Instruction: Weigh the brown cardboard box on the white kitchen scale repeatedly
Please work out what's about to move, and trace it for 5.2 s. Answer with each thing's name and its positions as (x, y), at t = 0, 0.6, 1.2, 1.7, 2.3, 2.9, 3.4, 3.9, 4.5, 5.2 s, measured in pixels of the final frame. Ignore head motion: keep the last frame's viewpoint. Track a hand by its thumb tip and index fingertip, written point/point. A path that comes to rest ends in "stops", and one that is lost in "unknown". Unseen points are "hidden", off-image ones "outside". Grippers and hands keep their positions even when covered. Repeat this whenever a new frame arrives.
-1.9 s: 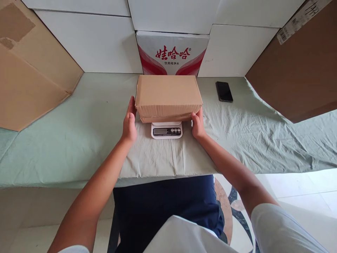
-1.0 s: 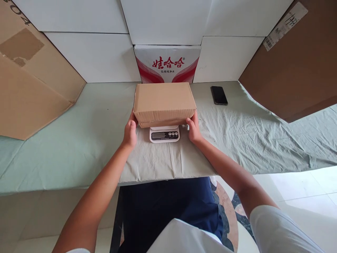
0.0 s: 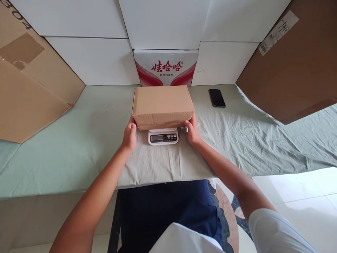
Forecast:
small brown cardboard box: (163, 107) (163, 106) (161, 85) (162, 89) (162, 91) (161, 91) (162, 86) (163, 106) stops
left hand: (132, 124)/(142, 115) (133, 126)/(140, 113) (130, 101)/(136, 90) (134, 95)/(145, 91) (120, 95)/(126, 88) (133, 93)/(144, 92) (127, 109)/(140, 100) (128, 127)/(138, 116) stops
right hand: (185, 120)/(185, 106) (185, 121)/(185, 107) (185, 100)/(184, 89) (179, 92)/(180, 90) (182, 94)/(184, 90) (176, 98)/(177, 90) (183, 110)/(186, 91) (181, 126)/(186, 107) stops

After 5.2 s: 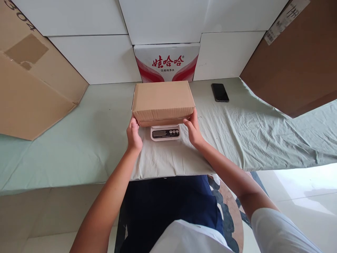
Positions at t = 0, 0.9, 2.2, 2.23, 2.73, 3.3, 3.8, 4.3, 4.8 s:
small brown cardboard box: (163, 103) (163, 103) (164, 88) (164, 88) (163, 88) (163, 88) (163, 88) (160, 76) (164, 101)
left hand: (131, 122)/(139, 110) (131, 122)/(140, 111) (143, 93)/(146, 92) (143, 93)/(146, 92) (129, 93)/(129, 89) (136, 93)/(139, 90) (144, 95)/(148, 93) (138, 91)/(142, 88) (129, 123)/(141, 111)
right hand: (184, 119)/(186, 102) (185, 118)/(186, 102) (181, 91)/(182, 88) (181, 90)/(182, 88) (190, 91)/(192, 85) (186, 91)/(188, 87) (181, 91)/(179, 86) (182, 83)/(180, 74) (190, 114)/(189, 99)

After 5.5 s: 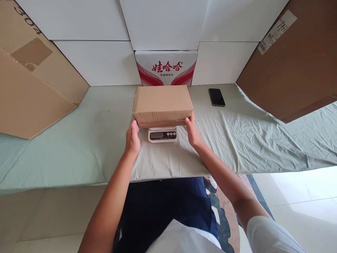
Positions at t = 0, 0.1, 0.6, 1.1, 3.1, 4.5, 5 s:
left hand: (130, 124)/(139, 113) (130, 124)/(139, 113) (107, 126)/(120, 110) (120, 124)/(129, 111) (123, 123)/(133, 110) (130, 124)/(141, 114) (129, 125)/(141, 115)
right hand: (187, 117)/(188, 102) (187, 117)/(187, 102) (198, 115)/(199, 103) (197, 114)/(195, 104) (196, 114)/(189, 103) (195, 114)/(184, 107) (195, 108)/(182, 105)

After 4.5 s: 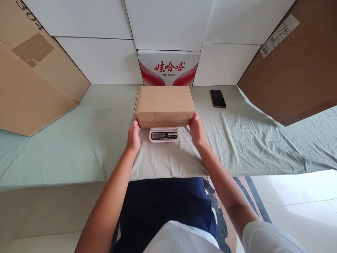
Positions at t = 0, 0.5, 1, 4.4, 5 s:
small brown cardboard box: (165, 106) (163, 105) (168, 109) (165, 88) (165, 89)
left hand: (132, 123)/(143, 114) (131, 125)/(142, 115) (135, 132)/(146, 122) (204, 212)/(216, 222) (138, 88)/(148, 88)
right hand: (197, 115)/(186, 108) (197, 109)/(184, 106) (197, 127)/(190, 119) (184, 94)/(182, 91) (184, 92)/(181, 89)

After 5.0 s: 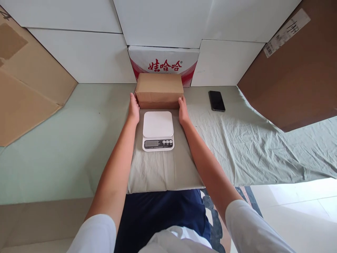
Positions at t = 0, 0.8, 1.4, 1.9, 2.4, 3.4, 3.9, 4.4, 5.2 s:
small brown cardboard box: (160, 91) (159, 104) (159, 112) (159, 111) (159, 111) (159, 111) (159, 111) (159, 112) (162, 86)
left hand: (129, 90)/(141, 89) (117, 130)/(136, 116) (123, 133)/(137, 120) (122, 133)/(136, 119) (116, 133)/(125, 114) (113, 128)/(125, 112) (113, 128)/(126, 112) (118, 131)/(132, 115) unknown
right hand: (180, 96)/(178, 91) (186, 125)/(187, 105) (183, 129)/(184, 113) (181, 130)/(184, 113) (184, 130)/(189, 113) (192, 124)/(187, 114) (192, 123)/(186, 115) (190, 123)/(184, 115) (182, 106)/(185, 91)

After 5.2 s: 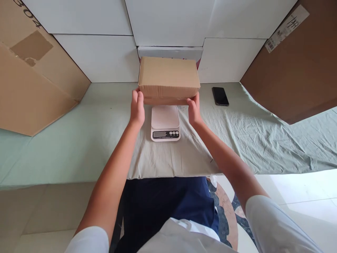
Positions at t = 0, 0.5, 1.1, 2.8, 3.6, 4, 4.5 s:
small brown cardboard box: (169, 81) (164, 87) (165, 88) (165, 88) (163, 84) (171, 100) (165, 103)
right hand: (188, 99)/(190, 86) (179, 95)/(182, 90) (194, 90)/(196, 85) (182, 91)/(180, 89) unknown

